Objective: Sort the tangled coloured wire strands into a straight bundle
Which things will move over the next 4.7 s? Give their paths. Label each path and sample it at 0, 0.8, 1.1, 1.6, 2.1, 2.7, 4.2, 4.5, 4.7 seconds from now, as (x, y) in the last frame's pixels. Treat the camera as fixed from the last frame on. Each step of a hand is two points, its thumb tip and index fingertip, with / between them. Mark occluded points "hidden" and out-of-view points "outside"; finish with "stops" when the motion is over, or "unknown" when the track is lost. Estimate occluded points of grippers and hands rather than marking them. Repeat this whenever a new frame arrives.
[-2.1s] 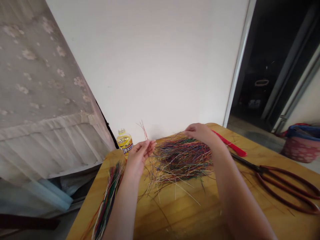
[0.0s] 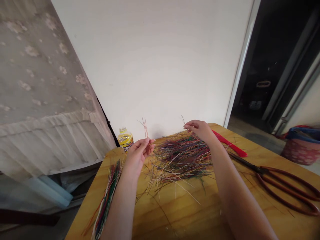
bunch of orange wire strands: (147, 135) (140, 134) (141, 132) (141, 131) (143, 133) (139, 137) (138, 132) stops
left hand: (152, 140)/(149, 141) (144, 136)/(141, 137) (144, 135)/(141, 137) (145, 136)/(143, 137) (147, 137)/(147, 138) (141, 137)/(140, 138) (142, 137)/(139, 136) (145, 137)/(141, 135) (145, 138)/(141, 136)
right hand: (185, 127)/(184, 128) (193, 134)/(190, 134) (193, 139)/(187, 138) (193, 134)/(190, 134) (176, 126)/(174, 128) (143, 149)/(148, 155) (180, 131)/(179, 134) (196, 141)/(192, 141) (196, 142)/(191, 143)

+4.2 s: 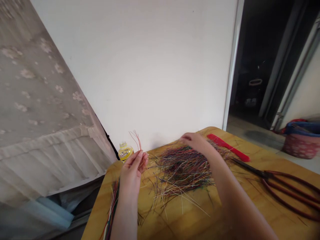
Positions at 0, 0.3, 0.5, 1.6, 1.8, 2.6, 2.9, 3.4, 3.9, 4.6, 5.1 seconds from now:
bunch of orange wire strands: (140, 148) (141, 147) (142, 147) (144, 148) (146, 149) (142, 148) (142, 148) (141, 148) (143, 149) (146, 152) (148, 152)
left hand: (144, 153)/(141, 151) (147, 152)/(142, 151) (147, 153)/(143, 151) (148, 154)/(146, 151) (148, 155)/(148, 152) (144, 156)/(143, 151) (143, 157)/(143, 151) (143, 156)/(142, 151) (147, 154)/(145, 151) (149, 154)/(148, 154) (151, 154)/(148, 152)
right hand: (182, 140)/(181, 143) (199, 148)/(194, 148) (199, 149)/(194, 149) (176, 140)/(175, 139) (169, 147)/(167, 146) (197, 148)/(189, 147) (196, 147)/(190, 146) (195, 147)/(191, 147) (183, 133)/(182, 133) (153, 168)/(154, 168) (150, 168)/(152, 169)

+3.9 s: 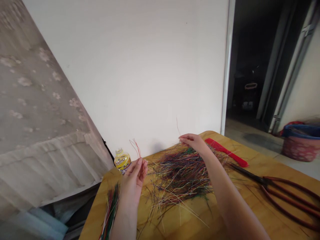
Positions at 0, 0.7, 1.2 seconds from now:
right hand: (180, 139)/(179, 139) (149, 176)/(151, 176) (146, 176)/(149, 178)

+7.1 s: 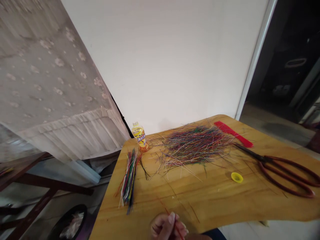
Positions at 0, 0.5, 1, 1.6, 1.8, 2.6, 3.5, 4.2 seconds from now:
bunch of orange wire strands: hidden (171, 221) (174, 210) (177, 213) (178, 217) (178, 224) (175, 217) outside

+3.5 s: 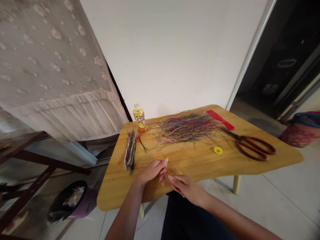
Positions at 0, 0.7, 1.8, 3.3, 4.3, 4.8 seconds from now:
bunch of orange wire strands: (168, 173) (176, 188) (175, 192) (172, 183) (172, 186) (180, 172)
left hand: (168, 159)/(162, 174) (172, 164)/(161, 178) (174, 169)/(166, 179) (173, 166)/(166, 179) (159, 161)/(151, 179) (172, 167)/(177, 172)
right hand: (169, 175)/(177, 190) (184, 205)/(189, 227) (189, 208)/(189, 239) (172, 191)/(181, 211) (184, 199)/(199, 217) (184, 182)/(193, 202)

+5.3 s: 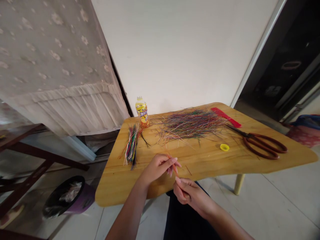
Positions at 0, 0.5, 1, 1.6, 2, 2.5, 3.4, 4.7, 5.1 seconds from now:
bunch of orange wire strands: (175, 169) (178, 175) (172, 179) (174, 177) (170, 174) (177, 179) (172, 171) (168, 161) (167, 161)
left hand: (177, 159)/(179, 168) (173, 160)/(181, 169) (169, 160)/(179, 175) (163, 156)/(164, 168) (156, 143)/(151, 159) (154, 142)/(151, 158) (171, 153)/(171, 162) (164, 146)/(166, 154) (164, 147)/(165, 154)
right hand: (177, 177)/(183, 198) (186, 186)/(200, 206) (181, 187)/(191, 207) (184, 185)/(193, 204) (180, 184)/(187, 203) (189, 193)/(196, 212) (169, 187)/(174, 197) (170, 171)/(173, 173) (168, 174)/(172, 173)

